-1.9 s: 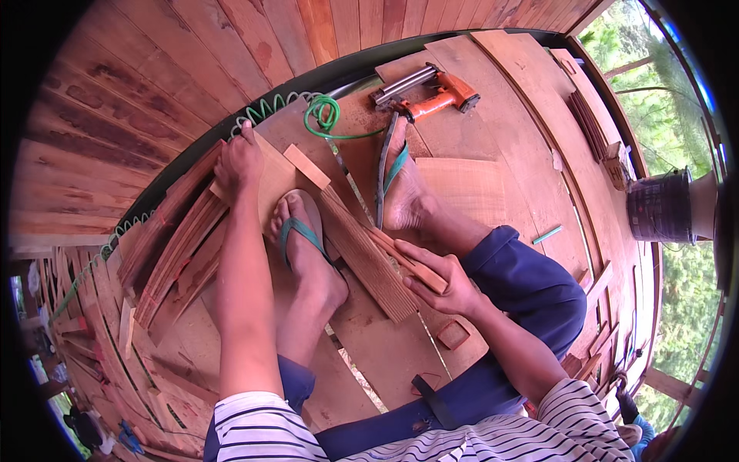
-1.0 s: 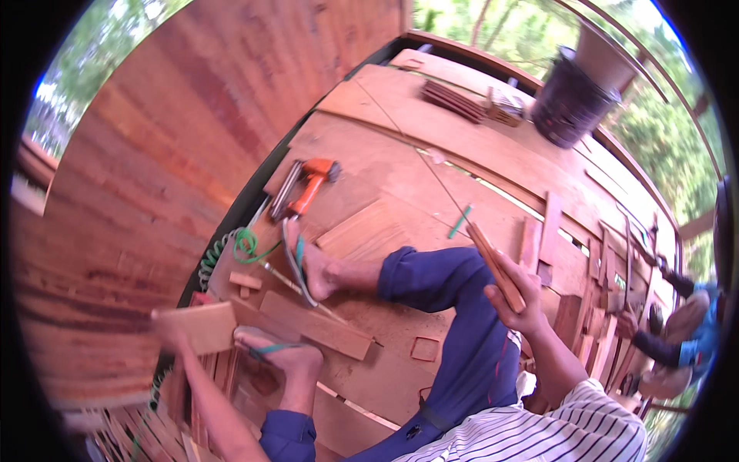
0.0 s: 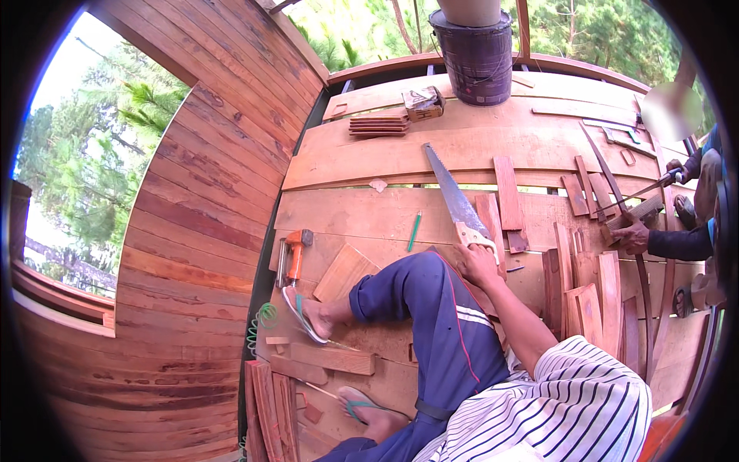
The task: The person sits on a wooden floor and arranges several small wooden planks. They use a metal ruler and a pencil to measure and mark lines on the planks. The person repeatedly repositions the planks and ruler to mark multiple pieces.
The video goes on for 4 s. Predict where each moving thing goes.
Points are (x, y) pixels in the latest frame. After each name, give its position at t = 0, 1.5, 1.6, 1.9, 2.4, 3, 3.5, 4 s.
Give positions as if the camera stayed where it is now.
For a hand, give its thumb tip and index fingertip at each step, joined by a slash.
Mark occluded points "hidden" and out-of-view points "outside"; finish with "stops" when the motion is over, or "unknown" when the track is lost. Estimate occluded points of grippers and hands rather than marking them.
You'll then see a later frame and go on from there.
light square wooden board: hidden (154, 407) (162, 386) (208, 337) (309, 281) (336, 290) (351, 312) (347, 297)
left hand: (277, 388)/(292, 381) (78, 401)/(86, 377) (92, 383)/(102, 364) (167, 346)/(176, 334) (302, 309)/(300, 308) (329, 315)/(323, 318) (340, 339)/(331, 337) (339, 321)/(330, 321)
right hand: (459, 262)/(457, 244) (173, 423)/(170, 374) (163, 385)/(182, 355) (182, 298)/(202, 276) (324, 258)/(330, 249) (411, 128)/(410, 127) (397, 144)/(392, 113) (389, 139)/(389, 122)

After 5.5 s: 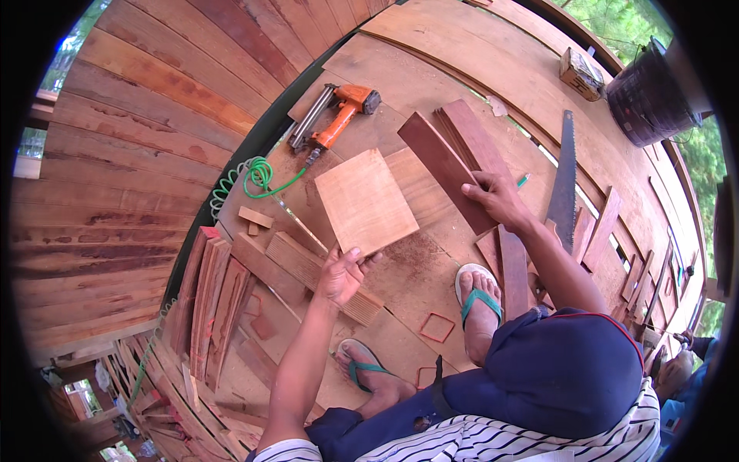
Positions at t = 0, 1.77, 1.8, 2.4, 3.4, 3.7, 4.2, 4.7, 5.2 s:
light square wooden board: (366, 203) (342, 217) (345, 216) (359, 213) stops
reddish-brown plank: (445, 171) (444, 219) (447, 217) (440, 205) (441, 197) (443, 198) (449, 203) stops
left hand: (356, 249)/(357, 230) (323, 241)/(325, 234) (323, 243)/(326, 236) (347, 252)/(344, 243) (370, 171)/(365, 151) (372, 152)/(373, 159) (369, 163)/(354, 155) (373, 202)/(360, 181) (361, 203)/(348, 179)
right hand: (462, 187)/(458, 184) (459, 233)/(454, 221) (461, 233)/(454, 221) (462, 229)/(455, 215) (455, 214)/(450, 203) (448, 213)/(446, 196) (464, 187)/(473, 160) (474, 178)/(485, 145) (487, 183)/(489, 142)

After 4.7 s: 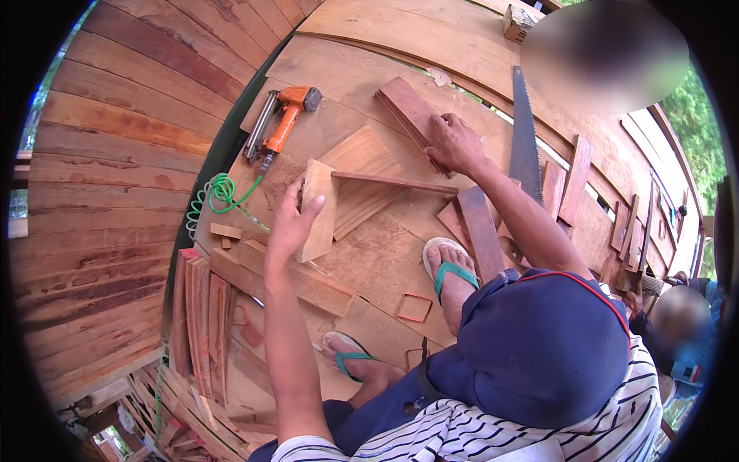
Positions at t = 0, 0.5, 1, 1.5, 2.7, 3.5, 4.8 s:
reddish-brown plank: (416, 117) (401, 117) (375, 169) stops
left hand: (323, 195)/(311, 177) (315, 198)/(301, 177) (310, 173)/(307, 150) (311, 166)/(316, 153) (312, 163)/(317, 152) stops
right hand: (429, 152)/(434, 117) (437, 154)/(431, 112) (415, 174)/(402, 157) (418, 177)/(401, 162) (416, 182)/(406, 172) stops

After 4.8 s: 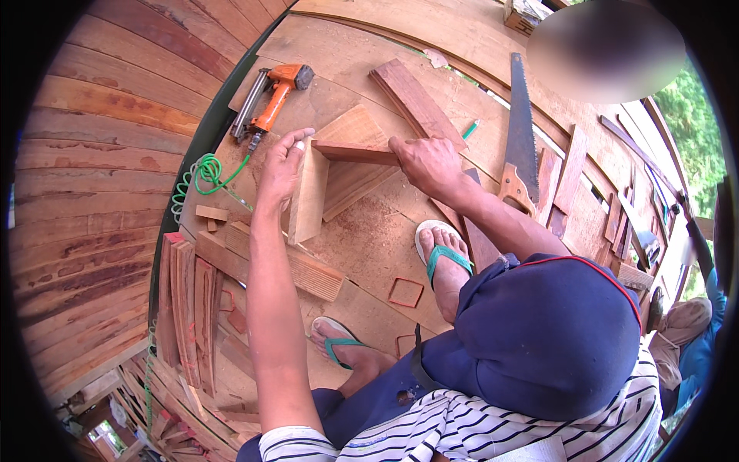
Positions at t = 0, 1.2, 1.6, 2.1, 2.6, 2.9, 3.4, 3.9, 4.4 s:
light square wooden board: (309, 193) (311, 193) (310, 192) (307, 189) (305, 192) (295, 188) (297, 164) (304, 159) (308, 159)
reddish-brown plank: (364, 154) (365, 153) (365, 153) (372, 132) (373, 155) (374, 181) (377, 200) (377, 200) (375, 188)
left hand: (302, 143)/(313, 133) (305, 143)/(314, 130) (304, 141)/(315, 129) (299, 145)/(299, 129) (294, 154)/(289, 133) (282, 151)/(277, 130) (297, 126)/(296, 104) (307, 123)/(308, 103) (317, 124)/(318, 105)
right hand: (409, 159)/(405, 151) (411, 156)/(408, 151) (412, 156)/(408, 151) (409, 138)/(411, 130) (413, 154)/(405, 144) (407, 174)/(403, 166) (414, 186)/(402, 179) (414, 187)/(405, 178) (407, 197)/(394, 172)

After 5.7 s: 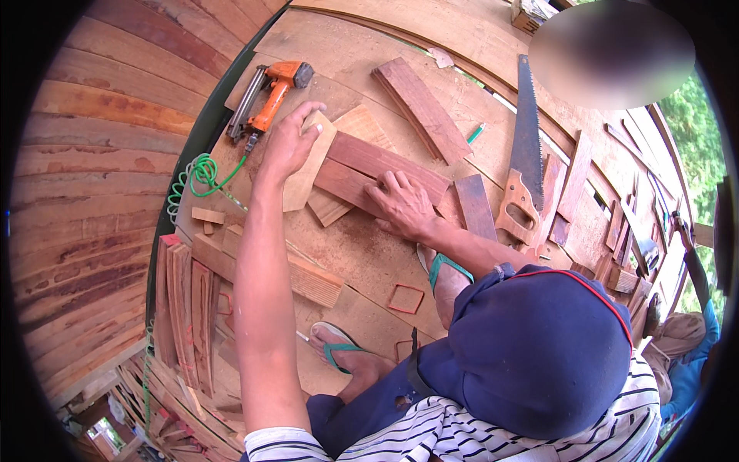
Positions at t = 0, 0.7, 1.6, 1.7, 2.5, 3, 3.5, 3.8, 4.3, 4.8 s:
light square wooden board: (308, 162) (308, 162) (309, 163) (309, 163) (289, 168) (292, 167) (295, 162) stops
reddish-brown plank: (387, 166) (375, 158) (372, 157) (371, 157) (377, 158) (368, 156) (367, 153) (366, 156) (371, 164) (371, 164)
reddish-brown plank: (364, 193) (363, 192) (361, 191) (361, 191) (351, 188) (350, 186) (356, 186) (353, 190) (364, 194) (364, 194)
left hand: (319, 129)/(322, 108) (318, 128)/(320, 106) (317, 127)/(319, 107) (317, 130)/(317, 109) (294, 132)/(292, 107) (291, 167)/(292, 145) (285, 187)/(287, 171) stops
right hand: (380, 222)/(368, 188) (370, 215)/(368, 156) (369, 216)/(364, 161) (368, 216)/(362, 163) (357, 213)/(346, 161) (359, 213)/(348, 160) (362, 210)/(350, 160) (362, 211)/(350, 162) (366, 186)/(368, 135) (423, 128)/(436, 91)

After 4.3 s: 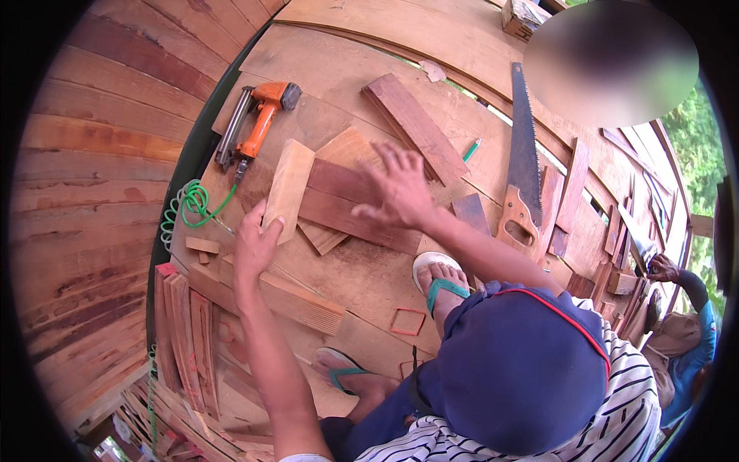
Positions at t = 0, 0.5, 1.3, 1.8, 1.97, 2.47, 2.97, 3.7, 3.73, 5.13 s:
reddish-brown plank: hidden (412, 114) (368, 160) (361, 160) (360, 161) (355, 161) (352, 162) (344, 179) (342, 180) (334, 175)
left hand: (280, 219)/(280, 199) (282, 215)/(281, 195) (280, 216)/(280, 194) (279, 215)/(280, 194) (279, 215)/(280, 194) (278, 216)/(279, 197) (277, 216)/(278, 197) (273, 225)/(273, 208) (273, 228)/(273, 211) (272, 233)/(272, 218)
right hand: (362, 209)/(362, 156) (419, 145)/(432, 107) (393, 175)/(385, 157) (385, 174)/(377, 159) (385, 177)/(375, 159) (365, 169)/(353, 155) (365, 166)/(347, 155) (351, 177)/(334, 158) (351, 179)/(333, 160) (336, 175)/(321, 158)

